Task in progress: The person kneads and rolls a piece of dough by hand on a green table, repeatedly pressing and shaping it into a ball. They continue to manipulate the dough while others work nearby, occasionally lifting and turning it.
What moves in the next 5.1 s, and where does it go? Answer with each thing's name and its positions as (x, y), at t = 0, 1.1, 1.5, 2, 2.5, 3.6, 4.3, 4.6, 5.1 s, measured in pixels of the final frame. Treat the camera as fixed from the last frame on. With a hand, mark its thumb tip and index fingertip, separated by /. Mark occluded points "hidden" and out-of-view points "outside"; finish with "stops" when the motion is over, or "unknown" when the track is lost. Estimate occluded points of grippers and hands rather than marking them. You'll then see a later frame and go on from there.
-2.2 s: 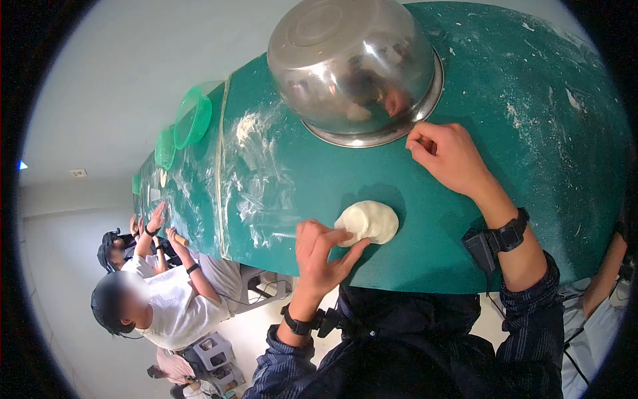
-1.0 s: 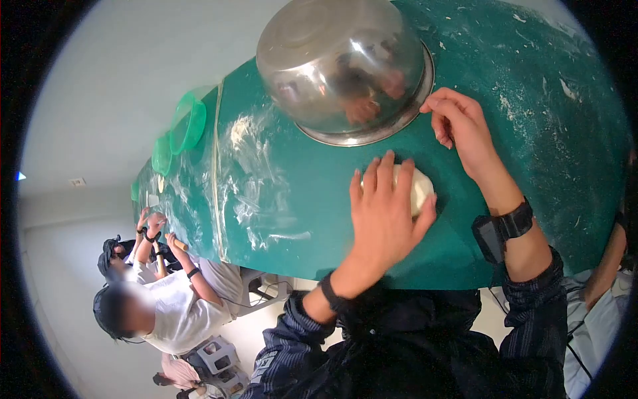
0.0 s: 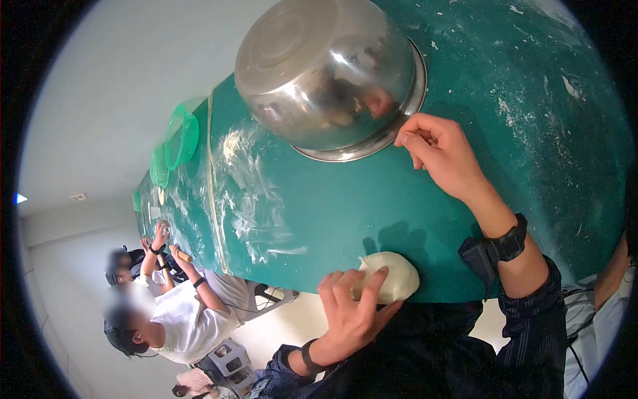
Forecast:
ball of white dough: (387, 278) (366, 234) (358, 237) (381, 187) (365, 229) (385, 227) (335, 243) (344, 241) (378, 204)
left hand: (394, 303)/(381, 269) (385, 246)/(372, 224) (379, 293)/(359, 253) (425, 200)/(404, 150) (371, 241)/(359, 207) (384, 200)/(395, 192) (335, 273)/(312, 241) (364, 293)/(337, 246) (410, 220)/(398, 168)
right hand: (401, 137)/(400, 146) (415, 125)/(409, 136) (402, 135)/(400, 144) (403, 135)/(401, 144) (400, 141)/(400, 148) (398, 141)/(402, 143) (397, 150)/(402, 152) (392, 155)/(398, 155) (405, 127)/(401, 135)

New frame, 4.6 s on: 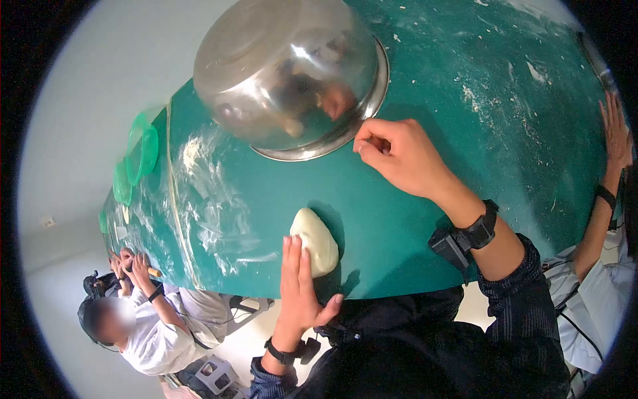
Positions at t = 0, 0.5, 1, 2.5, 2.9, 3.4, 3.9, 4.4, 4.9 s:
ball of white dough: (314, 242) (347, 199) (329, 232) (324, 248) (315, 259) (363, 217) (347, 238) (362, 233) (313, 261)
left hand: (341, 293)/(308, 247) (382, 213)/(365, 161) (312, 270)/(298, 247) (349, 264)/(333, 245) (336, 310)/(313, 265) (392, 233)/(396, 187) (343, 252)/(329, 235) (393, 224)/(390, 192) (315, 289)/(287, 274)
right hand: (357, 148)/(363, 148) (369, 119)/(366, 126) (365, 131)/(365, 137) (372, 126)/(370, 135) (364, 130)/(364, 140) (378, 112)/(372, 122) (373, 120)/(371, 132) (375, 122)/(371, 133) (373, 126)/(371, 135)

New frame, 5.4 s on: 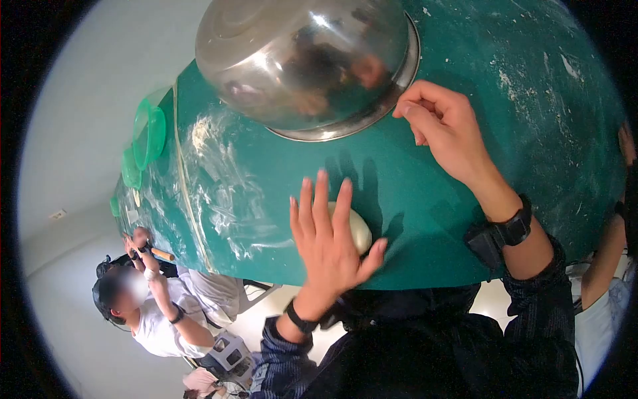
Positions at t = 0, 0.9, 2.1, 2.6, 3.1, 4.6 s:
ball of white dough: (346, 230) (329, 239) (312, 264) (367, 241) (376, 230) (383, 250)
left hand: (385, 236)/(350, 184) (280, 241)/(276, 215) (318, 296)/(298, 287) (432, 270)/(431, 245) (402, 193)/(410, 172) (385, 284)/(389, 235)
right hand: (402, 104)/(399, 115) (398, 113)/(395, 118) (396, 110)/(395, 120) (402, 107)/(397, 115) (428, 84)/(415, 98) (410, 99)/(405, 110)

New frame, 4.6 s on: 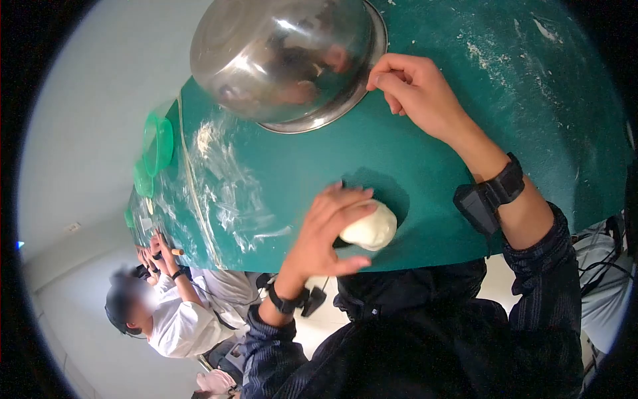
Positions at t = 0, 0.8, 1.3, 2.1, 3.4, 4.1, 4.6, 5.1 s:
ball of white dough: (368, 224) (328, 223) (330, 266) (363, 198) (322, 194) (322, 234) (351, 192) (328, 248)
left hand: (373, 259)/(372, 209) (340, 218)/(329, 207) (338, 287)/(336, 291) (349, 140)/(345, 109) (322, 182)/(312, 167) (359, 267)/(332, 228) (362, 145)/(357, 125) (346, 270)/(325, 259)
right hand: (373, 79)/(372, 90) (372, 83)/(371, 95) (367, 90)/(368, 98) (369, 81)/(368, 91) (372, 86)/(372, 96) (363, 94)/(367, 100) (376, 68)/(372, 83) (372, 86)/(369, 98)

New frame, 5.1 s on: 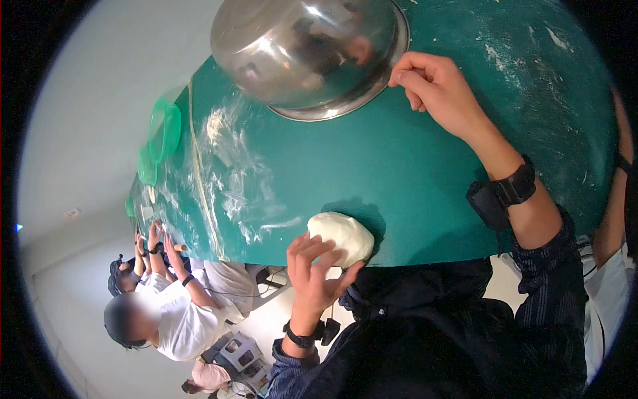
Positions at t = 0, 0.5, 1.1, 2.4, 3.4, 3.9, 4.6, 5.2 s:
ball of white dough: (341, 238) (360, 217) (372, 190) (372, 198) (395, 182) (374, 233) (336, 249) (363, 196)
left hand: (358, 263)/(339, 249) (415, 259)/(393, 190) (408, 190)/(397, 142) (354, 176)/(338, 154) (422, 167)/(412, 119) (382, 261)/(352, 229) (369, 278)/(330, 256) (423, 171)/(397, 116)
right hand: (396, 76)/(392, 87) (394, 72)/(390, 84) (404, 60)/(399, 75) (399, 68)/(395, 80) (394, 73)/(392, 84) (391, 78)/(389, 88) (391, 79)/(391, 90) (393, 83)/(393, 89)

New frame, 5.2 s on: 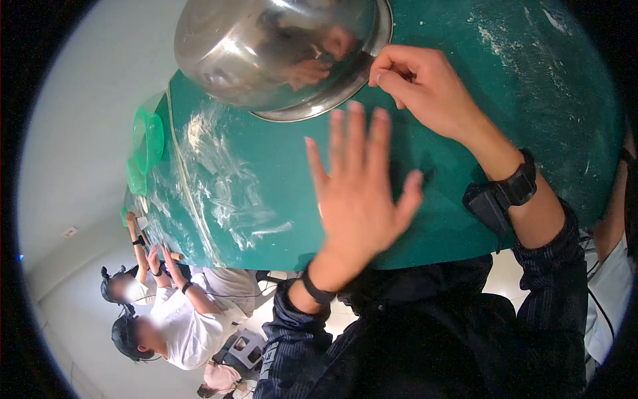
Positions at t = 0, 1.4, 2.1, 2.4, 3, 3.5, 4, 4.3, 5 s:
ball of white dough: (351, 204) (381, 189) (333, 243) (347, 180) (360, 204) (347, 250) (358, 235) (377, 190) (309, 241)
left hand: (415, 172)/(383, 114) (413, 191)/(384, 150) (355, 293)/(333, 262) (419, 230)/(402, 160) (362, 222)/(341, 209) (368, 273)/(360, 258) (410, 279)/(385, 220) (449, 171)/(414, 101) (307, 268)/(298, 243)
right hand: (377, 76)/(378, 82) (381, 59)/(378, 72) (372, 72)/(375, 81) (375, 63)/(376, 75) (381, 61)/(380, 76) (381, 64)/(379, 76) (376, 66)/(379, 77) (386, 47)/(381, 61) (386, 56)/(382, 70)

